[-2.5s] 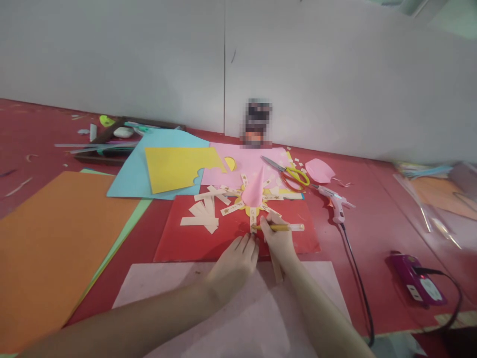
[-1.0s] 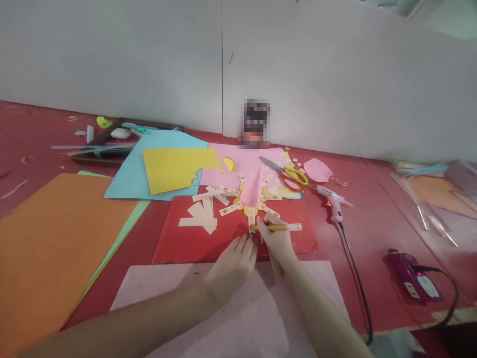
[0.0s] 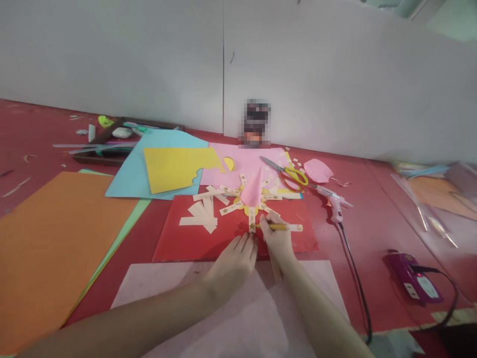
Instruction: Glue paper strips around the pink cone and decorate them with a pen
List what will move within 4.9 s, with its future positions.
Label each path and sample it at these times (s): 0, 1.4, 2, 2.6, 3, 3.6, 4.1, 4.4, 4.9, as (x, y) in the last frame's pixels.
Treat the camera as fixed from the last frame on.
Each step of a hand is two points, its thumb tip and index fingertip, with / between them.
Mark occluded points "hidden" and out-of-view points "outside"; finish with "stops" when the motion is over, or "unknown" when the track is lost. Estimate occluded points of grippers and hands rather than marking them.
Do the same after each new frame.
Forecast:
yellow pen: (279, 227) (279, 226) (278, 227) (278, 227) (286, 224) (289, 223) (312, 219) (320, 222) (308, 219)
left hand: (199, 257)/(208, 246) (200, 256)/(208, 246) (199, 257)/(208, 246) (200, 257)/(208, 246) (201, 256)/(209, 246) (207, 257)/(210, 245) (198, 203)/(199, 203) (204, 158)/(205, 159) (219, 173)/(213, 176)
right hand: (215, 220)/(221, 234) (212, 220)/(220, 235) (210, 221)/(218, 234) (211, 221)/(218, 234) (221, 216)/(226, 231) (224, 215)/(228, 228) (251, 206)/(252, 220) (252, 206)/(252, 221) (245, 205)/(247, 220)

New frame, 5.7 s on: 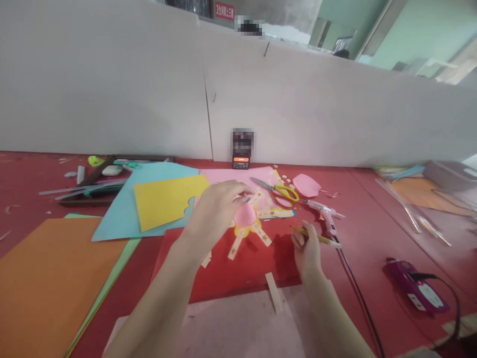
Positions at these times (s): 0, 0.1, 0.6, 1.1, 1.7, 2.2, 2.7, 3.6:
yellow pen: (315, 237) (314, 236) (312, 236) (311, 236) (313, 236) (306, 237) (305, 198) (278, 196)
pink paper cone with yellow base and paper strips: (245, 217) (245, 213) (246, 233) (237, 222) (249, 222) (249, 213) (243, 216) (247, 214)
left hand: (198, 200)/(208, 199) (199, 200)/(210, 199) (207, 203)/(205, 207) (197, 200)/(208, 202) (197, 189)/(193, 190) (192, 188)/(195, 187) (190, 188)/(200, 181) (182, 173)/(185, 167)
right hand: (258, 224)/(261, 239) (256, 225)/(261, 239) (254, 225)/(258, 240) (252, 226)/(258, 239) (257, 222)/(251, 222) (251, 222)/(247, 225) (227, 186)/(227, 186) (216, 196)/(216, 189)

